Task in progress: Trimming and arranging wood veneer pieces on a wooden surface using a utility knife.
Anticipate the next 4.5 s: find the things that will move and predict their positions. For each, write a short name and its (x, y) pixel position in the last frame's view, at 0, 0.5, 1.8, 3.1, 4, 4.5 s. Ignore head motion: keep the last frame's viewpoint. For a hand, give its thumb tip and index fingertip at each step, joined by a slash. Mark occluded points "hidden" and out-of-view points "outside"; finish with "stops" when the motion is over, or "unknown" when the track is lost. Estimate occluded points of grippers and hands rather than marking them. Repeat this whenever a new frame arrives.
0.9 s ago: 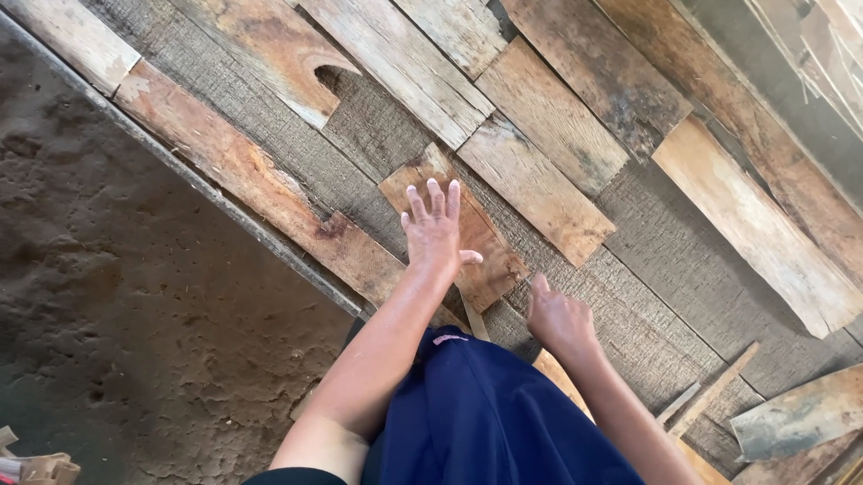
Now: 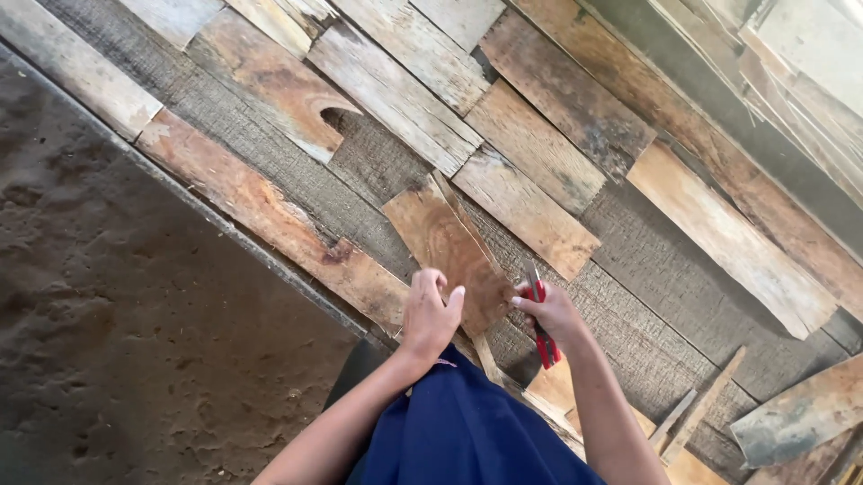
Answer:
short brown wood veneer piece with swirled grain: (448, 253) (442, 257) (416, 274) (661, 279) (653, 238) (652, 243)
red utility knife: (542, 323) (533, 331) (498, 369) (664, 350) (681, 333) (690, 326)
left hand: (462, 291)/(443, 284) (466, 317)/(459, 302) (471, 343)/(474, 352) (586, 234)/(581, 234) (592, 213)/(603, 188) (591, 214)/(611, 178)
right hand: (512, 304)/(518, 292) (506, 314)/(512, 303) (470, 345)/(474, 340) (698, 328)/(691, 336) (696, 301)/(707, 312) (687, 303)/(693, 302)

